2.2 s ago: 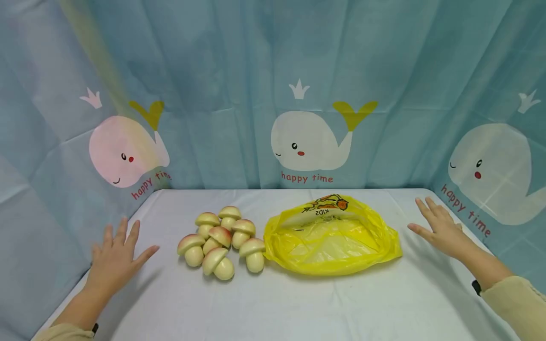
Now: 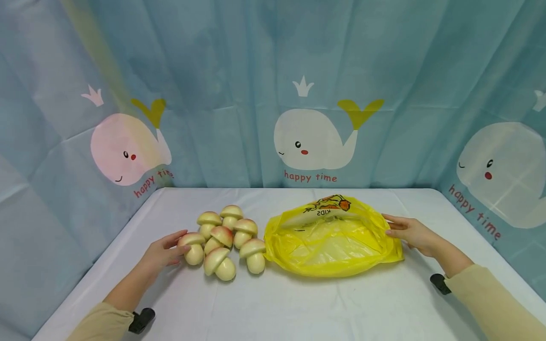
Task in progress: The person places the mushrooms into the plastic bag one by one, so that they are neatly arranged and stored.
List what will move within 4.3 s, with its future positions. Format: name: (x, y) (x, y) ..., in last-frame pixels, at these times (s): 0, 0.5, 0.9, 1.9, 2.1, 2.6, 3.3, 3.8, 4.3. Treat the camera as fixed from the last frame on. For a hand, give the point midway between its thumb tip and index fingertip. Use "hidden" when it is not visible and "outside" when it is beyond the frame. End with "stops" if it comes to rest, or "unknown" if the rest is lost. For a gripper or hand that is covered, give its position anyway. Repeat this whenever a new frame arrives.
cream toy mushroom with reddish cap: (192, 248) (189, 242) (192, 236) (222, 235) (230, 233) (250, 231) (276, 229) (293, 230) (310, 233)
left hand: (180, 240) (175, 233) (179, 228) (209, 225) (218, 225) (238, 222) (266, 218) (284, 220) (302, 223)

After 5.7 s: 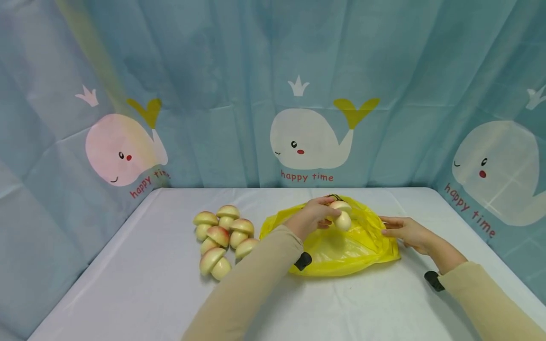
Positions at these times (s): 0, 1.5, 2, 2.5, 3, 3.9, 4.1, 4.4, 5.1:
cream toy mushroom with reddish cap: (341, 215) (349, 224) stops
cream toy mushroom with reddish cap: (216, 263) (216, 263) (216, 263) (216, 263) (216, 263) (216, 263) (216, 263) (216, 263) (214, 279)
left hand: (335, 206) (339, 214) (326, 201) (301, 193) (279, 204) (250, 234) (247, 240) (244, 245) (244, 251)

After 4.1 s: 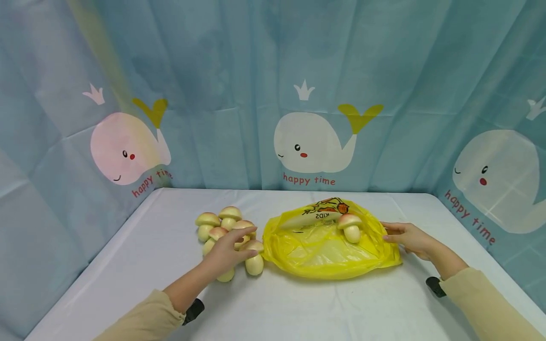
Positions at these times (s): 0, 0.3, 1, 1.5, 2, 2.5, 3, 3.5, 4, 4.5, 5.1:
cream toy mushroom with reddish cap: (253, 259) (253, 259) (253, 259) (254, 258) (254, 256) (255, 253) (258, 246) (268, 235) (283, 228) (295, 231) (318, 225)
left hand: (250, 241) (248, 246) (247, 252) (247, 250) (247, 247) (245, 243) (249, 236) (257, 224) (272, 217) (286, 219) (308, 214)

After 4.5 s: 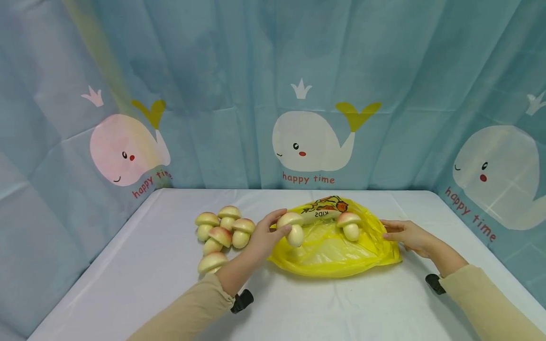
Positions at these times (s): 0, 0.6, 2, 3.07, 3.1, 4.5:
cream toy mushroom with reddish cap: (292, 229) (315, 223) (329, 222) (324, 227) stops
left hand: (284, 218) (306, 212) (324, 213) (319, 220) (318, 220) (300, 214)

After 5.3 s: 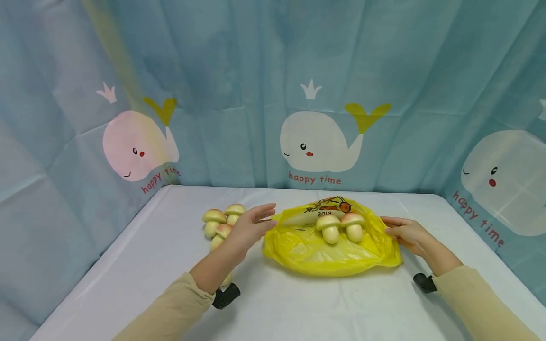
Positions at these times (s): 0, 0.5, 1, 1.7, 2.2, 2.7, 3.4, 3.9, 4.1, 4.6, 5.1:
cream toy mushroom with reddish cap: (225, 278) (225, 278) (225, 278) (225, 278) (221, 267) (222, 265) (233, 258) (246, 254) (250, 250) (267, 242) (279, 236)
left hand: (270, 215) (245, 214) (228, 230) (221, 251) (219, 259) (219, 257) (229, 250) (241, 244) (244, 240) (260, 233) (273, 226)

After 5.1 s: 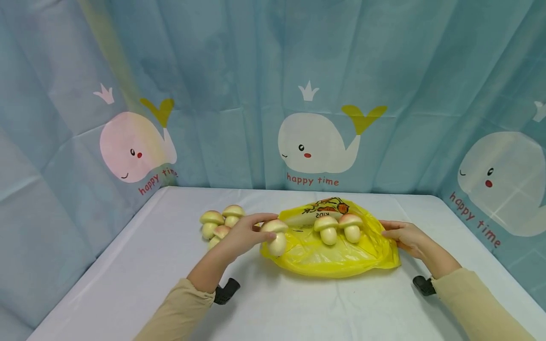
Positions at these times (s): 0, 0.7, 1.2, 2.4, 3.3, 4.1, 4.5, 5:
cream toy mushroom with reddish cap: (276, 237) (291, 230) (296, 227) (302, 230) stops
left hand: (271, 227) (287, 220) (292, 218) (300, 221) (300, 218) (272, 213) (252, 212) (231, 221)

